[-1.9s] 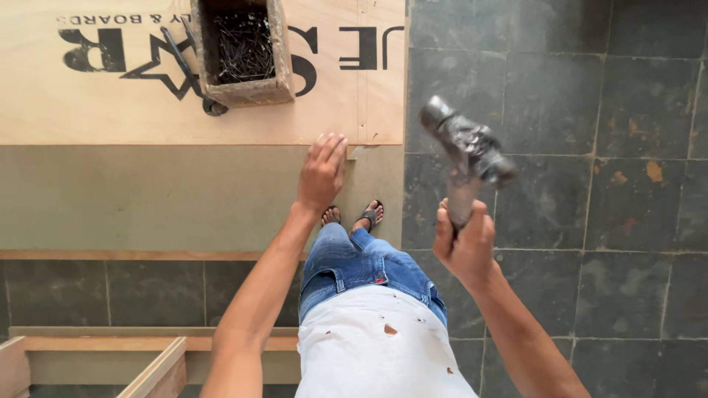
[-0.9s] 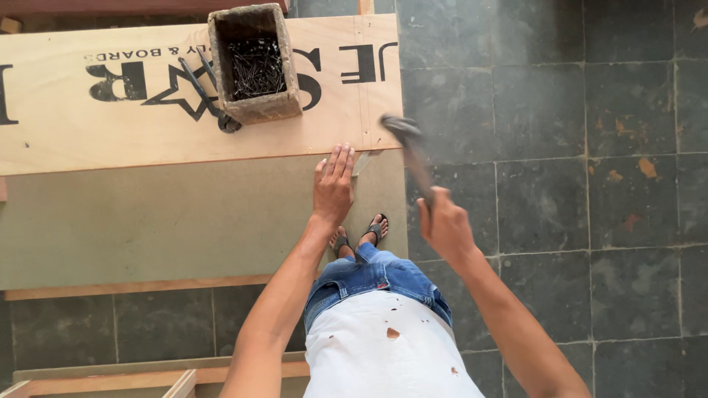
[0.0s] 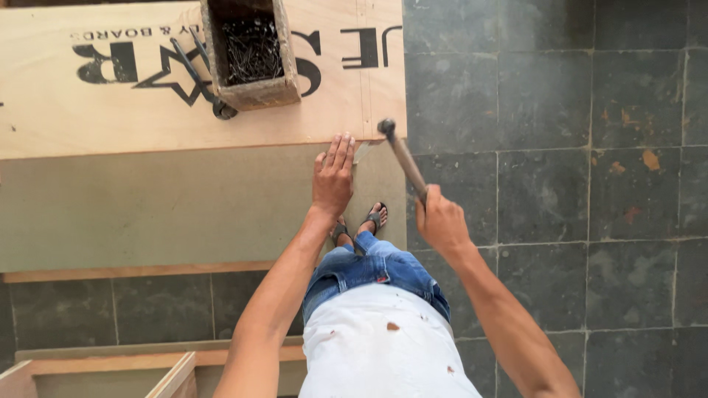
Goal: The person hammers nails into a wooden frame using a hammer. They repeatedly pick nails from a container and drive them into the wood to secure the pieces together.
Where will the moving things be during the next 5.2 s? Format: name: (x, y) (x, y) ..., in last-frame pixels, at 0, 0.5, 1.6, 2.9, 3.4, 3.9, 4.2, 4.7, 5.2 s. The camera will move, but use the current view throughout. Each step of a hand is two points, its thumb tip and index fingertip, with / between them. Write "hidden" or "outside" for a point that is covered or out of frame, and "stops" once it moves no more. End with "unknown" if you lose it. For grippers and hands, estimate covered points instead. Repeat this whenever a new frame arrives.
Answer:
ball-peen hammer with wooden handle: (407, 164) (420, 149) (464, 184) (324, 180) (396, 158) (418, 108) (411, 92) (406, 49) (413, 57)
left hand: (344, 166)/(351, 139) (343, 166)/(350, 138) (343, 167)/(351, 141) (274, 137)/(243, 106) (330, 163)/(333, 137) (368, 110)/(354, 75) (369, 103)/(351, 70) (362, 100)/(347, 67) (366, 98)/(351, 65)
right hand: (420, 197)/(430, 190) (423, 194)/(435, 187) (434, 203)/(436, 202) (317, 226)/(300, 217) (378, 163)/(392, 133) (414, 118)/(417, 79) (414, 109)/(416, 70) (411, 74)/(404, 35) (414, 69)/(406, 27)

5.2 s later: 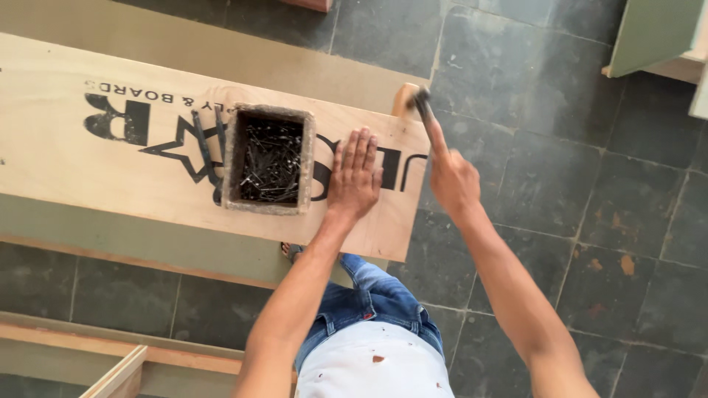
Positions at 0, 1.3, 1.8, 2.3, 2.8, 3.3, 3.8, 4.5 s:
ball-peen hammer with wooden handle: (436, 135) (381, 221) (266, 201) (235, 174) stops
black metal pincers: (212, 160) (212, 160) (213, 156) (196, 259) (426, 276) (435, 261) (468, 250) (439, 236)
left hand: (378, 169)/(370, 135) (289, 206)/(259, 194) (244, 169)/(233, 168) (239, 256)/(211, 227) (381, 220)/(386, 196) (389, 209)/(398, 193) (409, 202)/(416, 185) (415, 117)/(405, 90)
right hand: (434, 155)/(435, 116) (383, 229)/(371, 184) (245, 212)/(260, 162) (245, 247)/(246, 203) (438, 264)/(482, 222) (435, 230)/(453, 205) (487, 201)/(474, 202) (438, 193)/(433, 205)

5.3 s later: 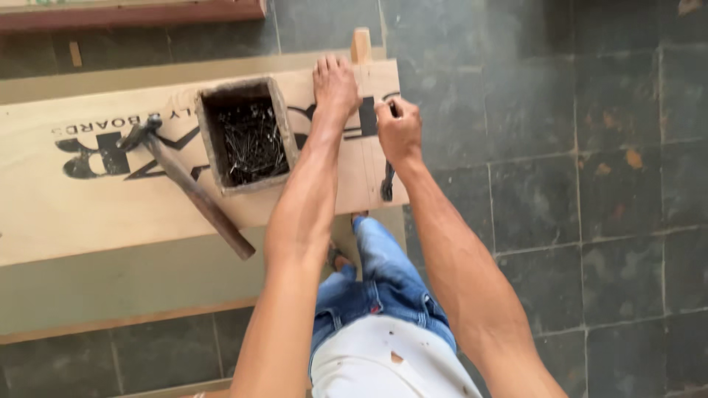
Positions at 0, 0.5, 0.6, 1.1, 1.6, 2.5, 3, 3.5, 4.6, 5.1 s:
ball-peen hammer with wooden handle: (190, 187) (190, 187) (190, 187) (190, 187) (190, 187) (190, 187) (190, 187) (196, 185) (346, 184) (350, 187)
black metal pincers: (391, 160) (391, 146) (400, 152) (416, 174) (410, 157) (404, 151) (486, 144) (203, 208) (103, 181) (103, 181)
left hand: (354, 89)/(339, 57) (354, 81)/(339, 47) (353, 85)/(339, 52) (365, 154)/(364, 124) (371, 166)/(367, 134) (360, 184)/(360, 154) (337, 174)/(336, 146) (245, 245)/(251, 238) (227, 132)/(235, 128) (196, 120)/(185, 120)
right hand: (380, 94)/(380, 109) (384, 101)/(382, 81) (411, 126)/(405, 89) (438, 138)/(432, 144) (409, 94)/(409, 109) (393, 94)/(394, 108) (474, 131)/(471, 78) (133, 138)/(143, 154) (333, 192)/(339, 197) (338, 194)/(345, 202)

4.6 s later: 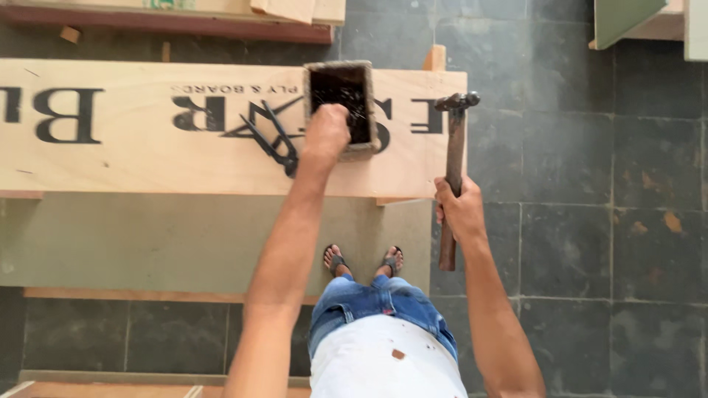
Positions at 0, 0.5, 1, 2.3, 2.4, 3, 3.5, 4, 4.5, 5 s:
ball-peen hammer with wooden handle: (455, 171) (454, 176) (456, 197) (467, 197) (480, 206) (474, 206) (453, 209) (452, 204) (465, 204) (504, 208)
thin metal nail: hidden hidden (395, 133) (417, 173) (419, 176) (422, 178) hidden hidden hidden hidden
left hand: (341, 125)/(347, 122) (321, 110)/(312, 110) (390, 147)/(393, 135) (419, 179)/(420, 173) (420, 179)/(420, 174) (404, 191)/(406, 179) (389, 211)/(399, 181) stops
right hand: (437, 180)/(440, 186) (440, 183)/(444, 192) (441, 201)/(445, 209) (473, 226)/(478, 211) (485, 237)/(491, 217) (477, 235)/(487, 221) (462, 233)/(474, 227) (459, 233)/(470, 229) (470, 240)/(480, 231) (486, 242)/(497, 239)

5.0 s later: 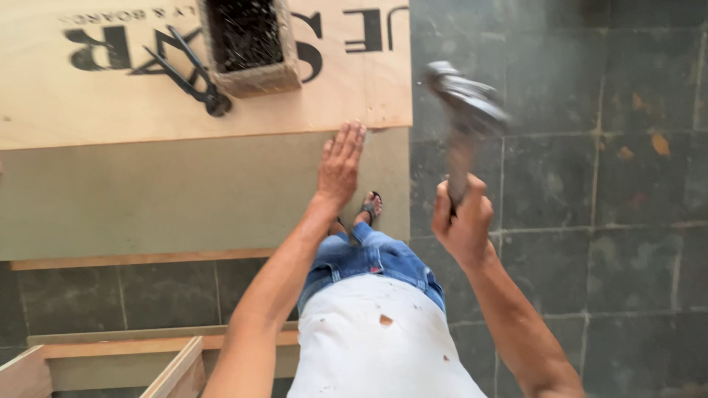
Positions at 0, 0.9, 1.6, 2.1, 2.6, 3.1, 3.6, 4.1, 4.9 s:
ball-peen hammer with wooden handle: (461, 153) (436, 182) (357, 144) (329, 127) (357, 145) (442, 165) (446, 135) (428, 168) (405, 178)
thin metal nail: hidden hidden hidden hidden (229, 46) (329, 121) (332, 121) (346, 115) (344, 122)
left hand: (349, 162)/(362, 131) (349, 157)/(353, 125) (244, 128)/(224, 114) (250, 54)/(249, 38) (237, 37)/(240, 30) (331, 123)/(338, 116) (331, 123)/(337, 118) (352, 121)/(350, 116) (349, 130)/(348, 125)
right hand: (444, 189)/(455, 186) (443, 207)/(438, 205) (346, 159)/(353, 159) (317, 139)/(321, 139) (348, 158)/(351, 160) (435, 176)/(444, 183) (442, 157)/(453, 162) (419, 181)/(422, 186) (401, 195)/(407, 194)

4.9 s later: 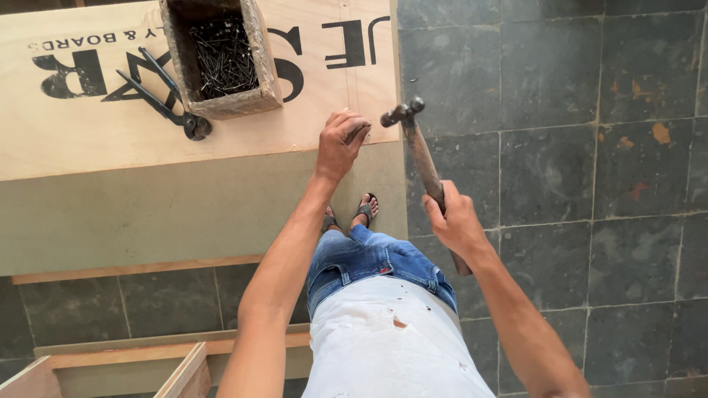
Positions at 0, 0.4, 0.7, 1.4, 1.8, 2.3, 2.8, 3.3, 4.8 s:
ball-peen hammer with wooden handle: (428, 177) (413, 162) (434, 163) (422, 160) (411, 160) (417, 159) (459, 163) (500, 241) (496, 216)
left hand: (369, 128)/(367, 123) (370, 131)/(369, 124) (371, 129)/(369, 124) (370, 130)/(369, 124) (369, 131)/(370, 123) (337, 167)/(344, 137) (338, 170)/(343, 139) unknown
right hand: (425, 195)/(430, 193) (425, 189)/(434, 183) (434, 196)/(446, 181) (432, 197)/(441, 183) (423, 195)/(431, 184) (425, 199)/(434, 191) (441, 206)/(455, 199) (435, 212)/(439, 214) (428, 199)/(436, 204)

